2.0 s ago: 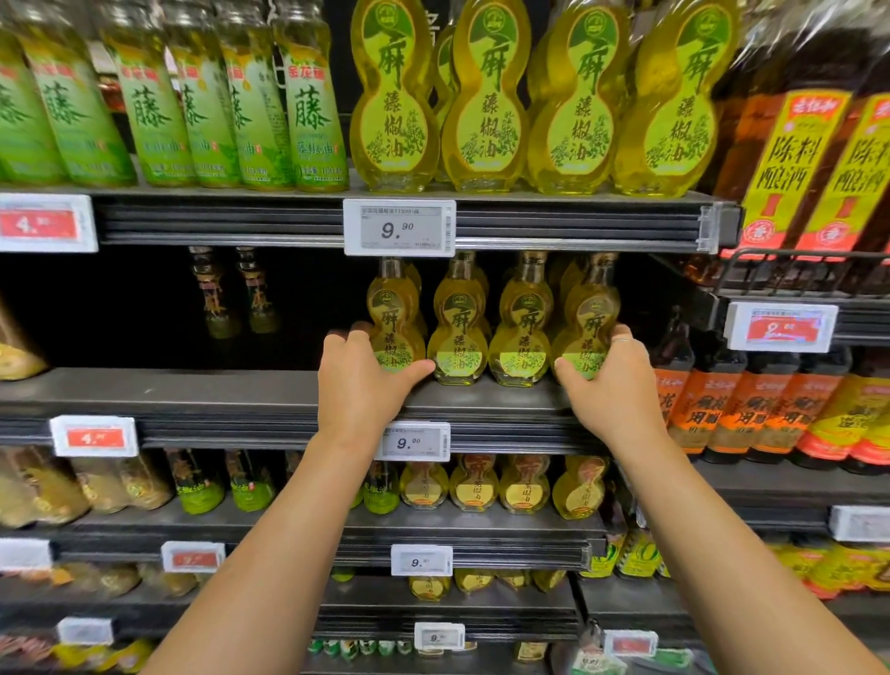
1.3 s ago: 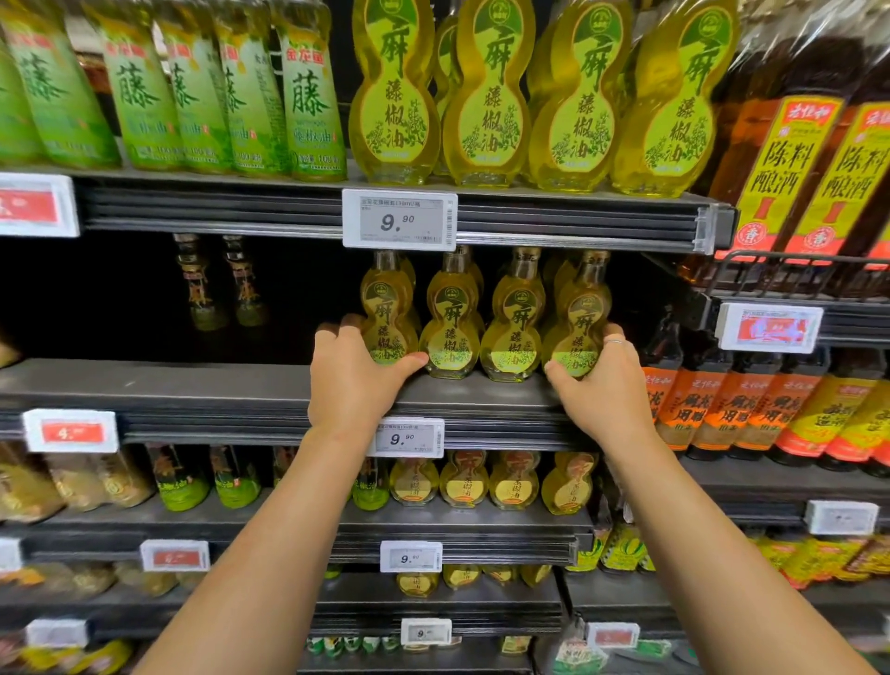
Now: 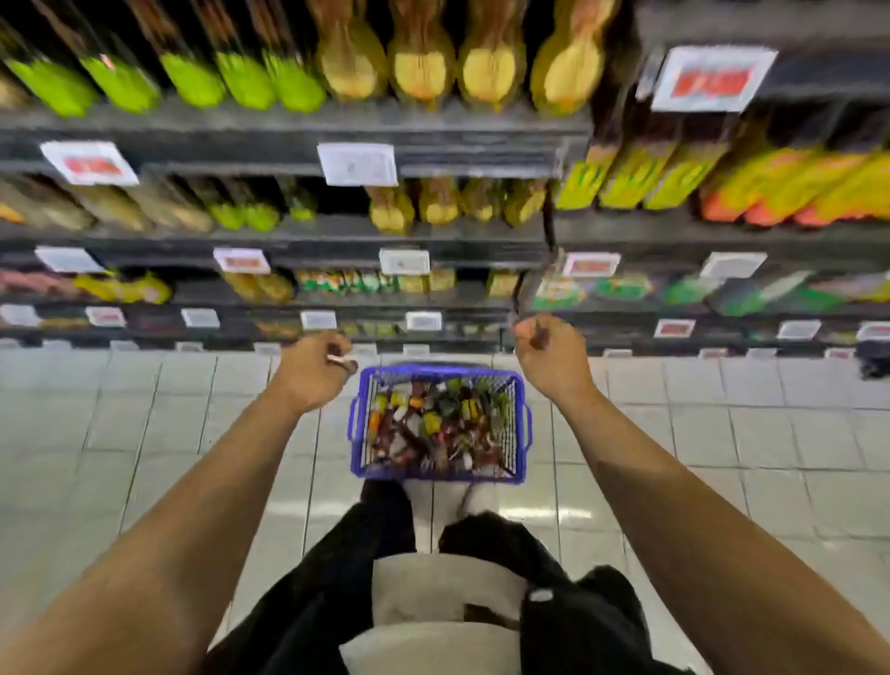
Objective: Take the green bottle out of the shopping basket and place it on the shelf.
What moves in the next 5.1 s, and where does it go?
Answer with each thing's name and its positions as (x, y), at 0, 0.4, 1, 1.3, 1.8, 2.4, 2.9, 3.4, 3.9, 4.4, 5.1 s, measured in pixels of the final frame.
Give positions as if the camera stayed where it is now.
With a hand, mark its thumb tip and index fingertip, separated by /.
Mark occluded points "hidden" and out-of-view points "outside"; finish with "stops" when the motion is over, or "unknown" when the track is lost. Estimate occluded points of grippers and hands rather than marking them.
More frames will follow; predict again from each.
small green oil bottle with black label: hidden hidden hidden (422, 428) (420, 429) (411, 444) (408, 425) (309, 343) outside outside outside
small green oil bottle with black label: hidden hidden (482, 397) (482, 397) (483, 394) (487, 409) (471, 410) (420, 313) (11, 142) outside outside
left hand: (349, 366)/(351, 355) (397, 470)/(394, 461) (426, 448)/(427, 449) (424, 437)/(423, 437) (425, 426)/(419, 427) (401, 417)/(403, 422) (421, 409)/(420, 415) (327, 308)/(329, 308) outside unknown
right hand: (521, 340)/(519, 349) (519, 475)/(521, 472) (492, 431)/(494, 430) (487, 409)/(497, 397) (482, 405)/(503, 398) (489, 414)/(502, 424) (474, 416)/(484, 408) (433, 322)/(433, 298) outside/(6, 51) unknown

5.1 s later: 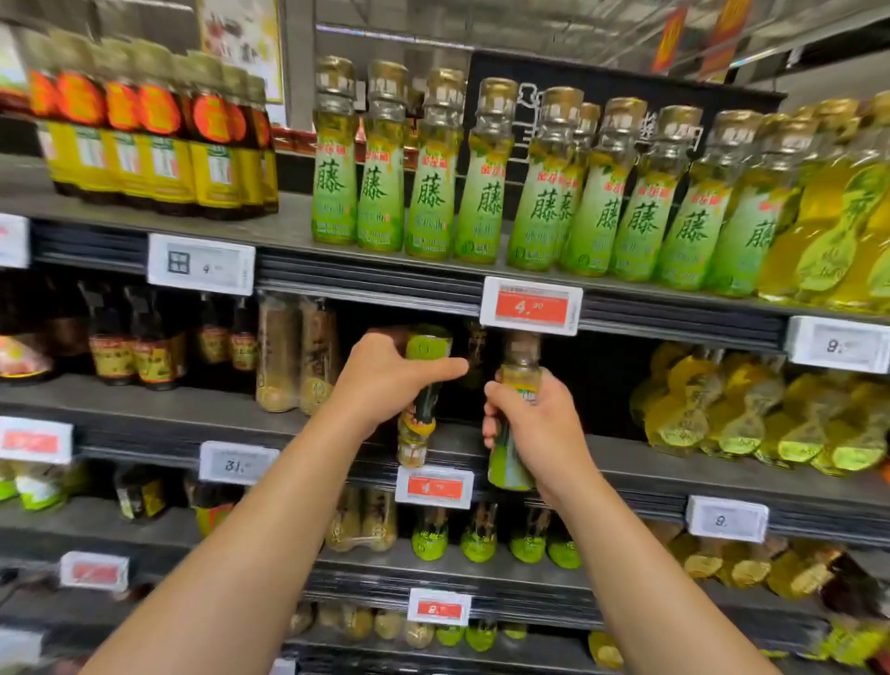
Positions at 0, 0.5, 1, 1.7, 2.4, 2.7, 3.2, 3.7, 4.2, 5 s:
small green oil bottle with black label: (421, 395) (436, 371) (412, 369) (421, 382) (434, 366) (438, 366) (439, 363) stops
small green oil bottle with black label: (516, 413) (512, 383) (509, 379) (504, 362) (504, 362) (504, 362) (504, 362) (495, 369) (493, 363) (497, 353)
left hand: (466, 361)/(426, 377) (480, 338)/(459, 305) (445, 345)/(430, 330) (451, 404)/(441, 361) (434, 403)/(421, 362) (433, 402)/(422, 392) (438, 405)/(427, 372) (434, 401)/(428, 367) (437, 403)/(422, 355) (429, 406)/(422, 367)
right hand: (486, 388)/(492, 387) (493, 350)/(497, 342) (482, 363)/(502, 339) (453, 361)/(432, 366) (430, 355)/(444, 329) (433, 365)/(445, 336) (458, 402)/(477, 393) (473, 401)/(499, 383) (479, 395)/(509, 379) (426, 382)/(436, 367)

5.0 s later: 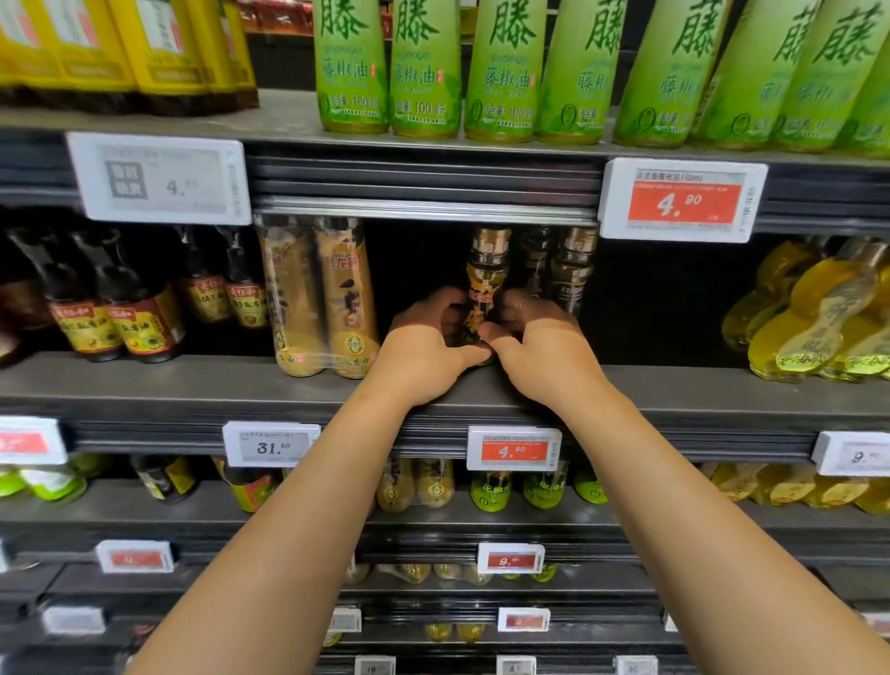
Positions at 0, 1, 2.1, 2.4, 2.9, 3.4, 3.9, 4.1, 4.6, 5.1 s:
small green oil bottle with black label: (570, 278) (543, 302) (515, 292) stops
left hand: (487, 351)/(472, 304) (488, 351)/(468, 304) (475, 345)/(457, 297) (480, 343)/(456, 293) (461, 398)/(462, 365) (555, 639)/(553, 612) outside outside outside outside
right hand: (482, 322)/(489, 301) (536, 352)/(539, 306) (497, 354)/(499, 310) (495, 354)/(506, 305) (621, 418)/(633, 376) outside outside outside outside outside

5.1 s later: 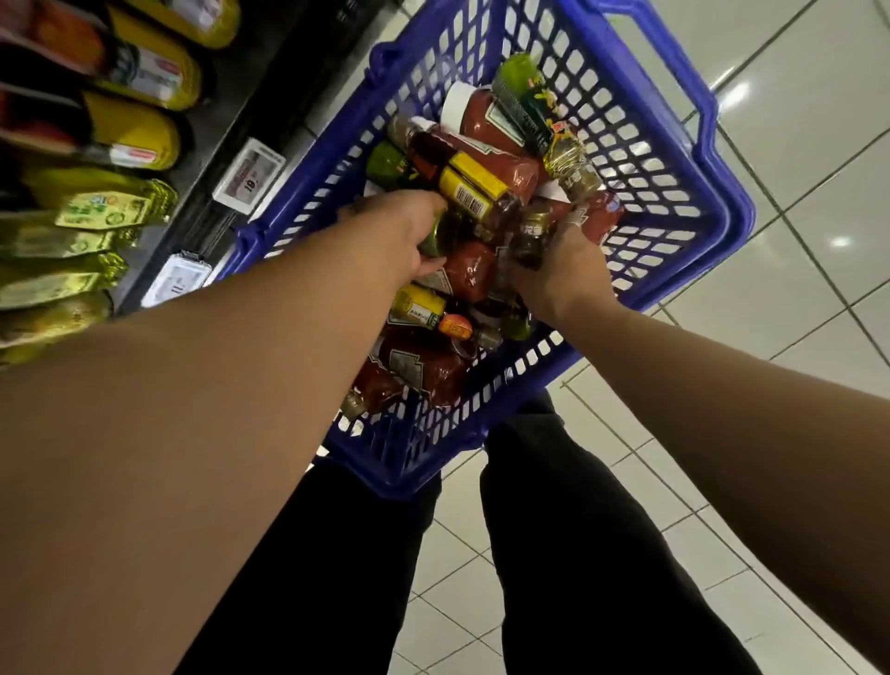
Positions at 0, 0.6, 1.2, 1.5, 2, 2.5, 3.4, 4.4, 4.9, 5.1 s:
small green oil bottle with black label: (526, 257) (865, 423) hidden hidden hidden hidden hidden hidden hidden hidden
left hand: (448, 205)/(422, 205) (263, 617)/(378, 430) unknown

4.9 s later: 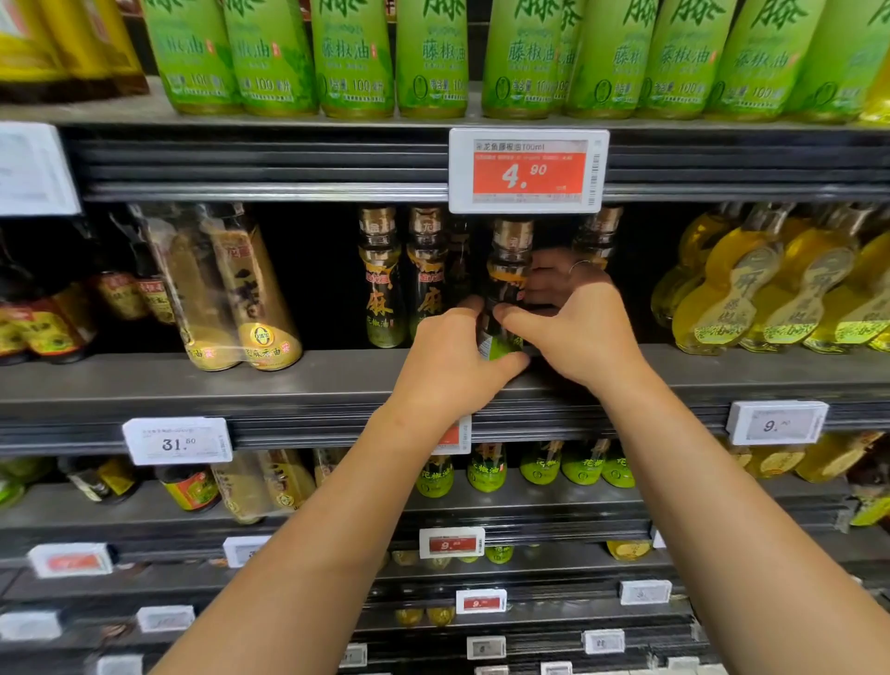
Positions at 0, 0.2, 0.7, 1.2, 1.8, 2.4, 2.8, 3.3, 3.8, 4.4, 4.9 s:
small green oil bottle with black label: (506, 290) (502, 286) (498, 285) (477, 275) stops
small green oil bottle with black label: (592, 250) (592, 250) (592, 250) (592, 250) (592, 250) (592, 250) (590, 271) (573, 276) (552, 281) (512, 277) (512, 278)
left hand: (527, 349)/(494, 327) (526, 340)/(489, 332) (474, 328)/(446, 316) (436, 315)/(354, 258) (434, 323)/(379, 260) (517, 310)/(505, 293) (590, 331)/(560, 288) (576, 328)/(545, 295) (497, 332)/(489, 327) (420, 328)/(363, 284) (412, 325)/(366, 282)
right hand: (498, 311)/(515, 269) (491, 311)/(512, 270) (493, 314)/(504, 288) (468, 302)/(483, 277) (464, 306)/(478, 277) (602, 310)/(630, 327) (592, 325)/(583, 288) (574, 324)/(578, 307) (541, 320)/(553, 295) (504, 328)/(516, 289) (504, 331)/(519, 288)

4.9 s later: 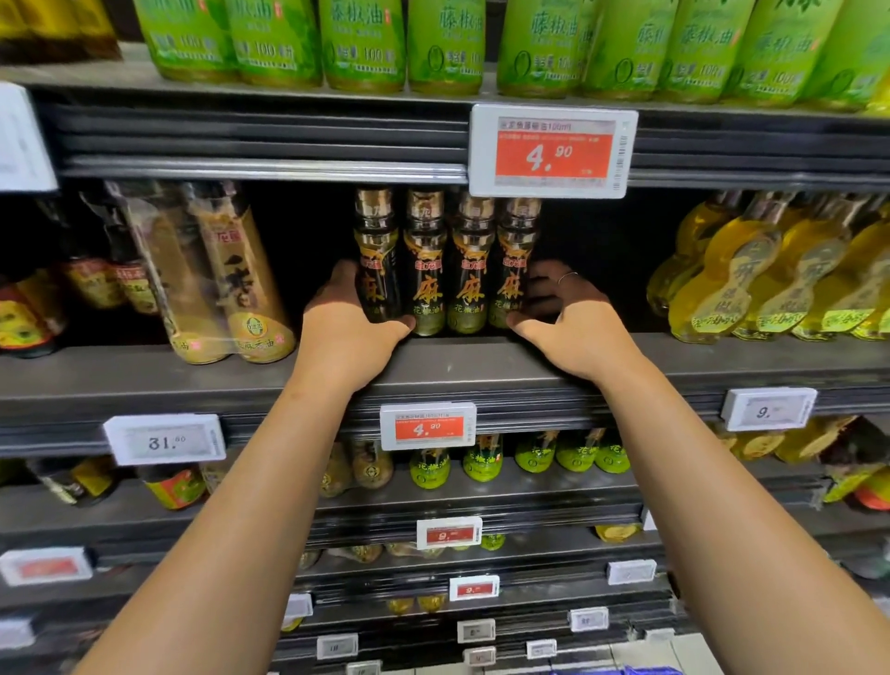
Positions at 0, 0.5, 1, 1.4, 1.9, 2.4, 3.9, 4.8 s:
small green oil bottle with black label: hidden hidden hidden hidden hidden outside outside (755, 608)
small green oil bottle with black label: hidden hidden hidden hidden hidden outside outside (881, 646)
left hand: (411, 314)/(361, 270) (395, 351)/(373, 321) (554, 541)/(551, 520) outside outside outside outside (796, 601)/(762, 543)
right hand: (504, 320)/(518, 277) (568, 362)/(572, 331) (738, 570)/(735, 537) outside outside outside outside (859, 626)/(840, 598)

